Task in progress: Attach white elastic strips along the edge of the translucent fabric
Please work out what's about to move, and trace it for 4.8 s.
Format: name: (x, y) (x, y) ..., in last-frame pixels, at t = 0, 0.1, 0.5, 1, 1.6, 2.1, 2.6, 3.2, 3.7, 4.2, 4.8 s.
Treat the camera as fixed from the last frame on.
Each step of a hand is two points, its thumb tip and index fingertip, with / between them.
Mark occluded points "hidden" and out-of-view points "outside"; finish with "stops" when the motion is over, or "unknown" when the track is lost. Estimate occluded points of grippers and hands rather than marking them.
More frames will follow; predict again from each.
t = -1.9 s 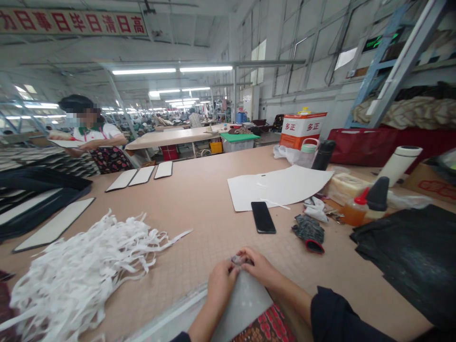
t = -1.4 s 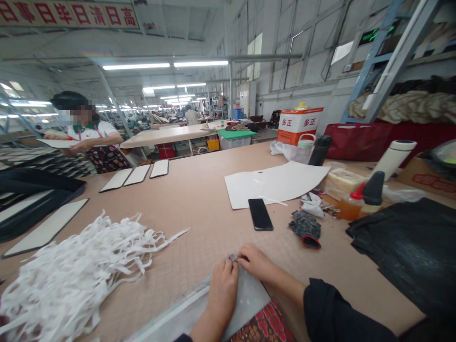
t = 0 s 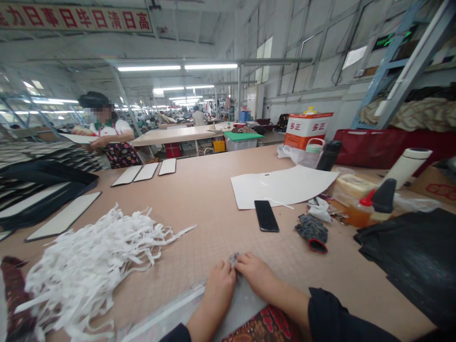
translucent-edged red patterned fabric: (224, 321) (226, 321) (208, 330) (204, 335) outside outside outside outside outside outside outside
white elastic strip: (178, 305) (179, 304) (196, 293) (185, 304) (175, 312) hidden hidden hidden hidden hidden hidden
left hand: (231, 275)/(234, 275) (228, 280)/(231, 279) (187, 300)/(192, 301) (174, 314)/(179, 316) (153, 334)/(156, 334) (141, 339)/(143, 339) outside outside outside outside outside
right hand: (242, 270)/(236, 271) (242, 275)/(235, 273) (231, 275)/(228, 279) (243, 281)/(235, 282) (210, 310)/(203, 309) (159, 329)/(157, 331) outside outside outside outside/(114, 337) outside

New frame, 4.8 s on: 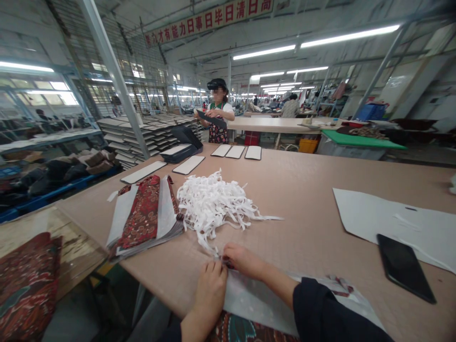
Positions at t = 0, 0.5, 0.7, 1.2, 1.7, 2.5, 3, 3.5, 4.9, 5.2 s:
translucent-edged red patterned fabric: (253, 307) (253, 306) (254, 305) (251, 302) (264, 309) (286, 313) (290, 316) (280, 310) hidden hidden
white elastic strip: (266, 218) (266, 218) (266, 218) (266, 218) (266, 218) (266, 218) (266, 218) (266, 218) (302, 226) (314, 218)
left hand: (222, 275)/(228, 269) (222, 278)/(227, 266) (223, 278)/(229, 266) (225, 276)/(228, 273) (235, 270)/(237, 265) (271, 321)/(275, 317) (264, 284)/(268, 280) (245, 277)/(245, 279) (269, 232)/(269, 211) (279, 226)/(280, 219)
right hand: (228, 263)/(225, 264) (227, 258)/(224, 263) (227, 259)/(223, 262) (229, 253)/(224, 253) (293, 283)/(288, 279) (306, 288)/(300, 285) (333, 309)/(319, 289) (275, 278)/(260, 274) (328, 236)/(330, 243) (404, 211)/(406, 220)

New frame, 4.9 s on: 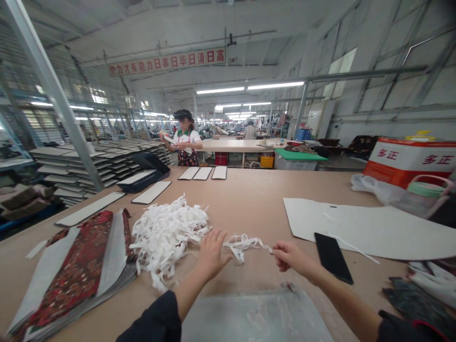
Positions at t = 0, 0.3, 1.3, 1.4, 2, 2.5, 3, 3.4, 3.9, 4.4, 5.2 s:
white elastic strip: (253, 243) (261, 233) (255, 268) (249, 274) (232, 306) (229, 304) (233, 303) (232, 302) (228, 302) (232, 301) (237, 299)
left hand: (228, 255)/(226, 233) (238, 247)/(240, 239) (250, 279)/(248, 283) (244, 294)/(238, 296) (181, 313)/(184, 314) (180, 310)/(184, 305) (181, 309)/(188, 309) (186, 320)/(197, 307) (240, 321)/(247, 303) (253, 319)/(261, 300) (255, 316)/(263, 300)
right hand: (270, 249)/(274, 254) (301, 218)/(305, 225) (259, 259)/(259, 256) (256, 267)/(254, 261) (271, 300)/(271, 301) (269, 300)/(269, 303) (271, 297)/(269, 302) (271, 300)/(269, 303) (274, 299)/(270, 302) (293, 297)/(288, 296) (310, 297)/(301, 292)

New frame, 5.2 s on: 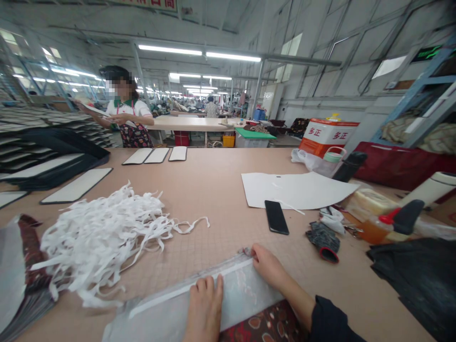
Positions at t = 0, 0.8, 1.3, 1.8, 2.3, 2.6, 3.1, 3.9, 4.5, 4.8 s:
translucent-edged red patterned fabric: (228, 309) (228, 309) (244, 304) (242, 294) (240, 294) (236, 295) (233, 300) (239, 315) outside outside
white elastic strip: (196, 284) (197, 284) (196, 284) (195, 283) (193, 284) (192, 285) (191, 286) (182, 292) (185, 291) hidden
left hand: (214, 294)/(221, 276) (122, 334)/(143, 319) (248, 263)/(248, 254) (247, 263)/(251, 260) (246, 265)/(252, 258) (248, 265)/(252, 258) (247, 266)/(252, 260) (219, 282)/(221, 279) (158, 317)/(161, 317) (151, 324)/(153, 322)
right hand: (260, 259)/(253, 257) (262, 267)/(256, 266) (262, 263)/(261, 260) (256, 256)/(253, 255) (254, 251)/(254, 253) (254, 251)/(253, 252) (255, 249)/(252, 249) (251, 270)/(246, 269) (234, 275)/(228, 282) (174, 320)/(170, 319)

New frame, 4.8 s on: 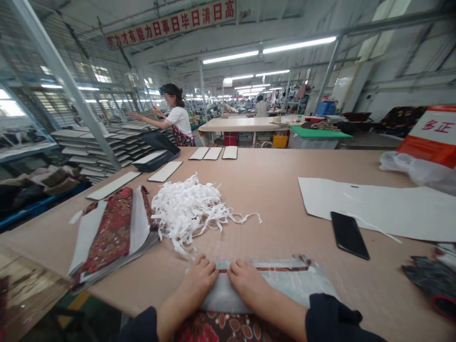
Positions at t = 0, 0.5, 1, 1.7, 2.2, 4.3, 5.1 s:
translucent-edged red patterned fabric: (235, 301) (226, 305) (226, 305) (230, 304) (231, 302) (255, 321) hidden
white elastic strip: (244, 219) (244, 219) (244, 219) (244, 219) (244, 219) (244, 219) (284, 211)
left hand: (216, 276)/(217, 275) (199, 280)/(203, 279) (198, 280)/(203, 278) (198, 275)/(199, 277) (197, 275)/(199, 272) (237, 308)/(244, 310) (224, 216)/(226, 211)
right hand: (232, 281)/(229, 279) (212, 280)/(211, 280) (210, 286)/(206, 282) (212, 269)/(204, 266) (204, 262)/(200, 267) (256, 227)/(251, 228) (302, 212)/(302, 218)

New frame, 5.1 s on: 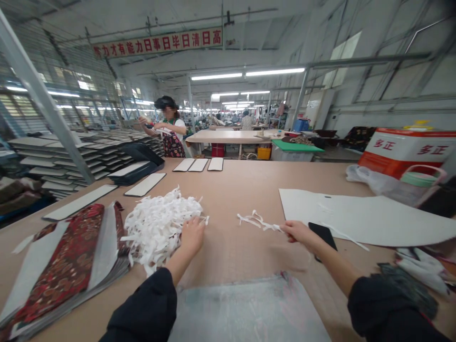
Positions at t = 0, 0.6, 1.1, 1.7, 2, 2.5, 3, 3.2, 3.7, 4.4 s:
white elastic strip: (267, 226) (253, 240) (253, 235) (319, 206) (282, 219) (249, 258) (225, 291) (219, 294) (233, 281) (249, 285)
small tangle of white elastic strips: (253, 219) (243, 226) (247, 229) (218, 224) (206, 229) (207, 244) stops
left hand: (205, 235)/(209, 229) (256, 233)/(252, 235) (266, 251)/(260, 235) (185, 217)/(184, 216) (203, 215)/(203, 205) (255, 284)/(255, 290) (213, 262)/(215, 262) (196, 256)/(201, 254) (197, 256)/(214, 265) (234, 323)/(231, 316)
right hand: (283, 227)/(284, 233) (259, 239)/(256, 240) (260, 241)/(265, 250) (323, 200)/(327, 201) (283, 212)/(283, 207) (251, 234)/(254, 230) (232, 313)/(237, 321) (233, 335)/(239, 339) (233, 297)/(234, 291) (260, 257)/(263, 251)

